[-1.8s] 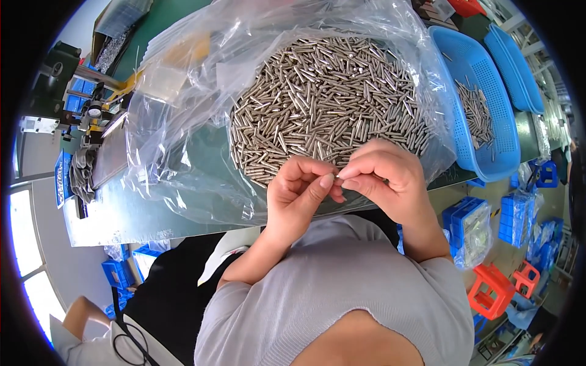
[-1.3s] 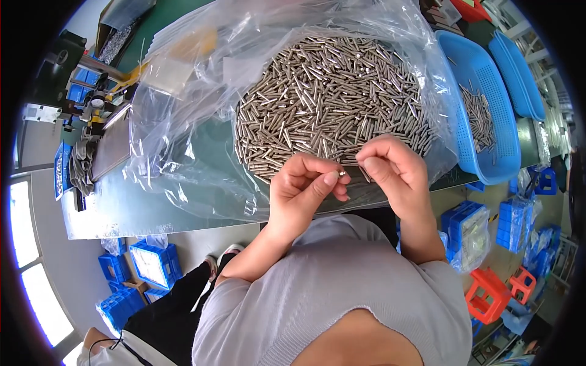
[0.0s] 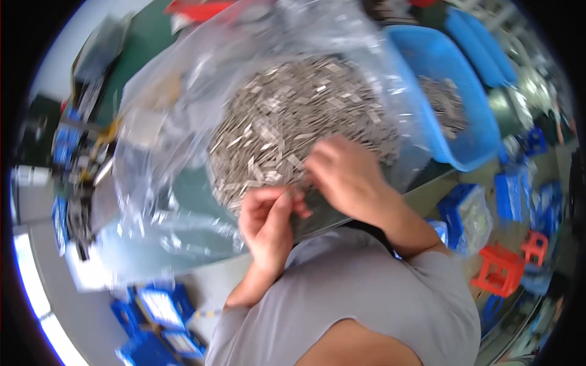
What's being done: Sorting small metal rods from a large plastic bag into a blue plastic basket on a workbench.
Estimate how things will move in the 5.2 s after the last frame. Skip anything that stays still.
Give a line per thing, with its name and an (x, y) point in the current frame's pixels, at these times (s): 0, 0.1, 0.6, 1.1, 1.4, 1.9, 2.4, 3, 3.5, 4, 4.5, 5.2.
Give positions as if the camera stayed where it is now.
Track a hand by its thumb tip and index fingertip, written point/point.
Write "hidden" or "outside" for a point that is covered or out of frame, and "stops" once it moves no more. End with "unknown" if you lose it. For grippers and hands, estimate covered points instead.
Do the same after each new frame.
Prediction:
small metal ring gauge: (291, 188) (285, 194) (274, 200) (280, 214) (288, 221) (341, 193) (324, 159) (292, 176) (309, 187) (310, 192) stops
small metal rod: hidden hidden (288, 197) (291, 213) (310, 223) hidden hidden hidden hidden hidden hidden hidden
left hand: (281, 198)/(280, 191) (275, 200)/(274, 195) (273, 205)/(270, 200) (282, 213)/(274, 212) (287, 222)/(276, 218) (338, 199)/(333, 190) (318, 161)/(316, 155) (286, 179)/(283, 175) (302, 189)/(303, 184) (302, 194)/(304, 192) (303, 196)/(306, 193) (303, 200)/(304, 192)
right hand: (315, 175)/(317, 168) (309, 178)/(310, 170) (296, 206)/(295, 199) (295, 221)/(299, 209) (313, 229)/(319, 220) (472, 127)/(483, 119) (370, 180)/(369, 169) (341, 160)/(339, 157) (330, 174)/(333, 170) (322, 185)/(323, 181) (320, 195)/(317, 190) (319, 199)/(320, 192)

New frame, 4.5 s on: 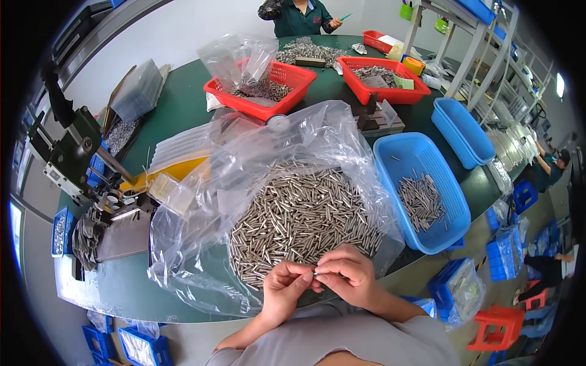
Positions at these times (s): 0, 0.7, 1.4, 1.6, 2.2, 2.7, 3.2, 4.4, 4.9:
right hand: (321, 274)/(320, 270) (320, 277)/(321, 272) (362, 248)/(363, 239) (340, 255)/(338, 249) (328, 269)/(326, 264) (327, 270)/(328, 265) (328, 272)/(329, 268) (341, 265)/(342, 261) (334, 260)/(331, 253)

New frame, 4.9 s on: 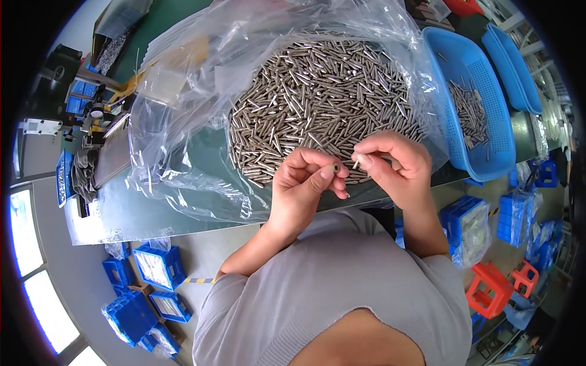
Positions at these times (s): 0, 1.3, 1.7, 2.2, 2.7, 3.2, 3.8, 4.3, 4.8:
small metal rod: hidden hidden hidden (353, 167) (341, 170) (344, 169) hidden hidden hidden
right hand: (364, 156)/(361, 146) (469, 136)/(478, 127) (371, 171)/(373, 166) (362, 163)/(369, 159) (347, 176)/(346, 166) (352, 173)/(353, 167) (399, 162)/(403, 154) (386, 161)/(389, 156) (386, 155)/(390, 152)

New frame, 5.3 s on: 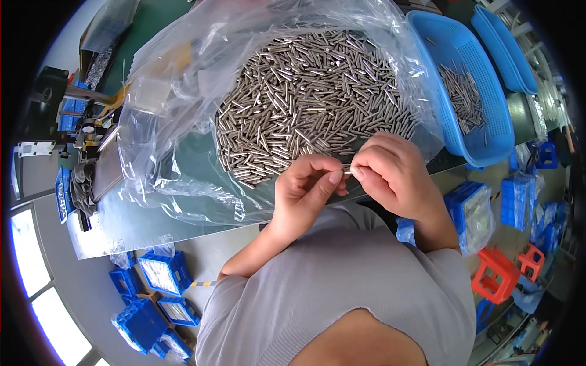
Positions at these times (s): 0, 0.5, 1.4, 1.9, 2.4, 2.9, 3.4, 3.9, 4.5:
small metal ring gauge: (343, 171) (334, 170) (325, 162) (321, 163) (325, 167) (328, 170) (334, 169) (317, 163) (320, 164)
small metal rod: (350, 171) (336, 168) hidden hidden hidden hidden hidden hidden hidden
small metal rod: hidden hidden hidden hidden (349, 162) (331, 168) (336, 167) hidden hidden
left hand: (333, 174)/(337, 166) (327, 171)/(330, 164) (319, 165)/(318, 157) (314, 165)/(314, 157) (319, 167)/(320, 163) (322, 171)/(323, 168) (326, 170)/(327, 167) (310, 165)/(311, 160) unknown
right hand: (358, 170)/(362, 167) (340, 169)/(347, 164) (485, 123)/(494, 117) (361, 171)/(364, 170) (360, 163)/(361, 158) (340, 169)/(340, 163) (343, 168)/(348, 161) (419, 134)/(425, 127) (351, 165)/(356, 163)

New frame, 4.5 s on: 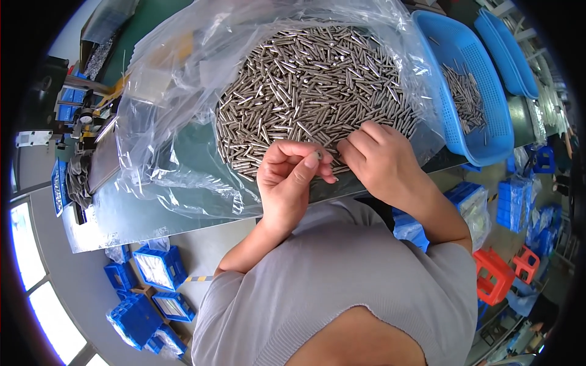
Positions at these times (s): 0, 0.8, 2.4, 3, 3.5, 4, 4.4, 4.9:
small metal ring gauge: (321, 158) (325, 160) (313, 155) (317, 156) (318, 156) (328, 162) (330, 166) (322, 156)
small metal rod: hidden hidden hidden hidden (360, 149) (343, 160) (333, 163) (469, 108)
right hand: (351, 160)/(357, 158) (343, 155)/(338, 151) (389, 150)/(395, 143) (373, 149)/(375, 138) (369, 152)/(373, 146) (353, 160)/(363, 152) (332, 171)/(343, 159) (465, 116)/(472, 114)

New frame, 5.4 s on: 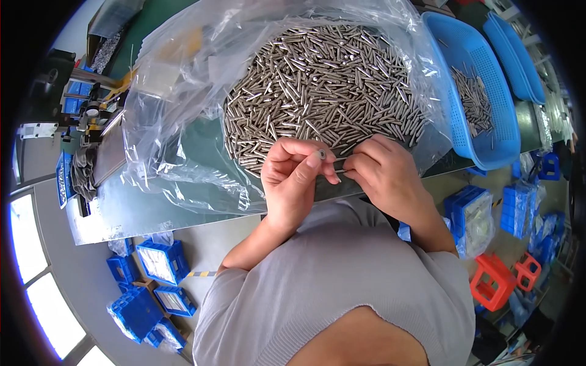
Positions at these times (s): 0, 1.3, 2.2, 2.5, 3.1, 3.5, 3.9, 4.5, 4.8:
small metal ring gauge: (321, 155) (327, 158) (327, 159) (330, 160) (334, 159) stops
small metal rod: (342, 160) (430, 121) hidden hidden hidden hidden hidden hidden hidden
small metal rod: hidden hidden (352, 152) (341, 158) stops
left hand: (312, 157)/(314, 153) (321, 161)/(321, 158) (319, 161)/(318, 157) (324, 162)/(323, 158) (327, 160)/(327, 158) (332, 164)/(332, 153) (328, 161)/(329, 154) (329, 164)/(329, 158) (329, 164)/(330, 159)
right hand: (352, 173)/(354, 167) (442, 128)/(449, 126) (360, 148)/(364, 144) (351, 154)/(355, 149) (343, 157)/(349, 154) (349, 148)/(353, 147) (348, 151)/(351, 148) (346, 154)/(350, 152) (348, 156)/(350, 153)

